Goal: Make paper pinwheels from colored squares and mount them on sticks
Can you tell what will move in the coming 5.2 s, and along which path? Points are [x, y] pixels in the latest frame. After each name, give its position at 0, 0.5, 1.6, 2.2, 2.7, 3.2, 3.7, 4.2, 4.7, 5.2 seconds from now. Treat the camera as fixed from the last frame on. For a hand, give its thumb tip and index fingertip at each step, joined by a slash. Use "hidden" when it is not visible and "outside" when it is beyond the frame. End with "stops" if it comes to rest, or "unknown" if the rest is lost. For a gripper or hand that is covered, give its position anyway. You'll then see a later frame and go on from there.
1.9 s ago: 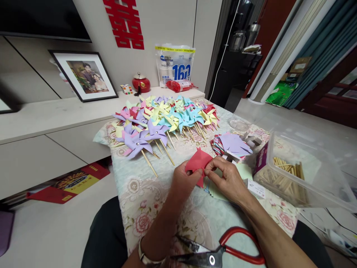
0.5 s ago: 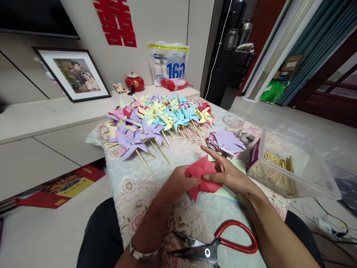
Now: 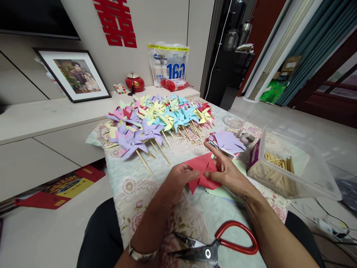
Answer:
red paper pinwheel: [201, 173] [202, 162] [189, 159] [190, 161] [192, 163] [191, 161] [197, 165] [190, 161] [195, 165] [196, 166]
left hand: [201, 172]/[202, 173] [204, 166]/[202, 159] [189, 160]/[189, 155] [192, 161]/[190, 157] [194, 164]/[190, 163] [192, 161]/[188, 157] [197, 166]/[194, 163] [191, 162]/[187, 158] [196, 165]/[193, 164] [197, 167]/[195, 168]
right hand: [205, 175]/[203, 143] [204, 163]/[214, 139] [206, 165]/[199, 168] [206, 167]/[196, 169] [202, 169]/[197, 172] [207, 157]/[203, 151] [204, 163]/[208, 142] [206, 166]/[200, 169] [204, 170]/[202, 174] [206, 168]/[204, 173]

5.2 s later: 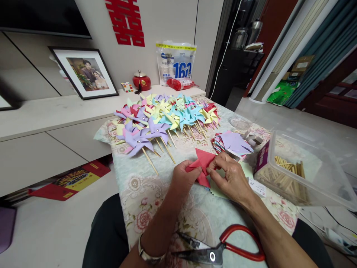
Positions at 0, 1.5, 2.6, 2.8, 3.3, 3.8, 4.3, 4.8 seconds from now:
red paper pinwheel: [202, 166] [203, 167] [208, 177] [209, 180] [209, 184] [209, 171] [208, 171] [207, 175]
left hand: [203, 168]/[200, 168] [204, 168]/[201, 168] [208, 179]/[206, 177] [209, 182]/[206, 181] [209, 186]/[203, 186] [210, 173]/[206, 171] [209, 172]/[205, 170] unknown
right hand: [212, 169]/[210, 174] [212, 170]/[210, 174] [218, 159]/[214, 146] [213, 171]/[207, 149] [212, 186]/[203, 153] [212, 172]/[212, 142] [207, 172]/[210, 144] [209, 176]/[210, 144]

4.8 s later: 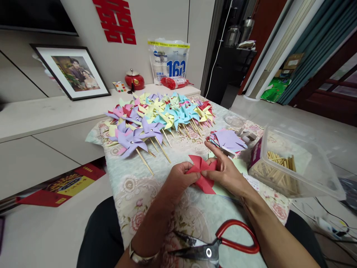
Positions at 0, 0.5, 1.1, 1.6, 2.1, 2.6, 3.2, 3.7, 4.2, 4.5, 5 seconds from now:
red paper pinwheel: [202, 173] [204, 167] [201, 167] [187, 161] [192, 163] [196, 166] [196, 167] [197, 168] [178, 155] [174, 154] [182, 155]
right hand: [204, 174]/[205, 142] [203, 167]/[209, 140] [202, 165]/[204, 144] [205, 167]/[198, 169] [203, 169]/[200, 173] [205, 167]/[205, 173] [206, 168]/[204, 174] [205, 168]/[204, 174] [209, 159]/[207, 160] [202, 168]/[199, 172] [246, 151]/[241, 153]

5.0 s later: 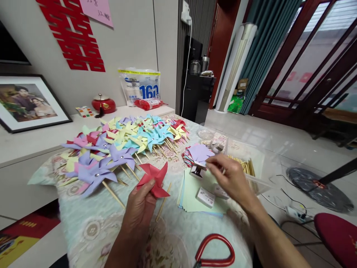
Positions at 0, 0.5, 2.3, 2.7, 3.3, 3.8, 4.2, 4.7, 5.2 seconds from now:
red paper pinwheel: [155, 179] [156, 180] [170, 178] [168, 176] [163, 174] [167, 176] [170, 176] stops
small metal pin: hidden hidden hidden [191, 173] [190, 169] [188, 172] [188, 178] [183, 171] [185, 171]
left hand: [156, 178]/[153, 173] [158, 178]/[155, 174] [173, 175]/[172, 172] unknown
right hand: [208, 165]/[205, 167] [210, 176]/[208, 180] [198, 169]/[198, 174] [196, 171]/[196, 174] [188, 172]/[192, 170] [190, 171]/[189, 174] [190, 173]/[190, 177] [190, 173]/[186, 172] [191, 175]/[187, 172]

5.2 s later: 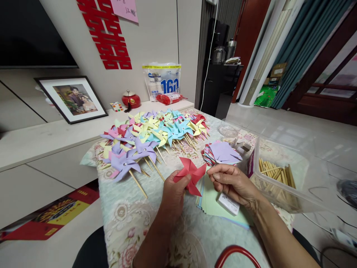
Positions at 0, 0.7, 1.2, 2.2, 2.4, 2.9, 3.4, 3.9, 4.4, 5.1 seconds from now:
red paper pinwheel: [191, 176] [191, 176] [192, 176] [197, 177] [197, 177] [198, 178] [199, 179] stops
small metal pin: [207, 172] [214, 168] [212, 174] hidden hidden hidden hidden hidden hidden hidden
left hand: [193, 174]/[189, 172] [194, 175]/[190, 173] [194, 175]/[190, 173] [200, 181]/[196, 183] [201, 182]/[197, 184] stops
right hand: [214, 178]/[210, 173] [216, 172]/[215, 175] [215, 176]/[215, 176] [202, 178]/[201, 185] [201, 179]/[201, 185] [202, 177]/[202, 184] [203, 177]/[205, 186] [203, 177]/[205, 187] [204, 178]/[206, 187] [202, 180]/[200, 162]

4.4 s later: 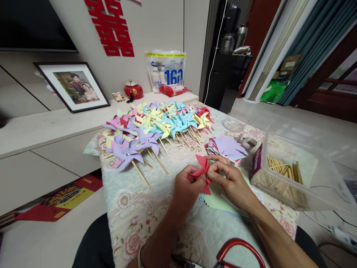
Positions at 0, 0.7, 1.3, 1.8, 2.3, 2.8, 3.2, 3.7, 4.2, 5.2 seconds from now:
red paper pinwheel: [203, 173] [205, 173] [205, 174] [206, 176] [208, 175] [206, 174] [207, 176] [218, 165] [223, 163] [211, 189]
wooden stick: hidden hidden hidden hidden hidden hidden hidden [184, 192] [191, 179] [207, 175]
left hand: [206, 176]/[201, 178] [208, 176]/[202, 177] [209, 177]/[201, 179] [209, 178]/[202, 181] [210, 177]/[204, 180] [208, 176]/[201, 178] [209, 179]/[202, 179] [188, 163]/[188, 167] [187, 182]/[191, 179] [210, 176]/[211, 174]
right hand: [208, 171]/[210, 180] [206, 173]/[205, 155] [207, 173]/[206, 155] [208, 174]/[205, 157] [209, 172]/[206, 157] [211, 169]/[209, 155] [206, 178]/[210, 181] [221, 168]/[219, 165] [225, 166]/[222, 163] [223, 185]/[215, 182]

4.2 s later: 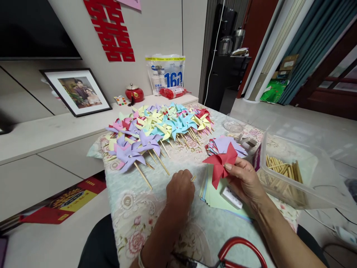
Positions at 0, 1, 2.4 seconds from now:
red paper pinwheel: [223, 163] [210, 188] [210, 188]
wooden stick: [192, 179] [207, 175] [206, 179]
left hand: [188, 182]/[192, 179] [209, 176]/[211, 174] [210, 178]/[208, 179]
right hand: [224, 166]/[222, 163] [223, 184]/[214, 181] [221, 184]/[212, 185]

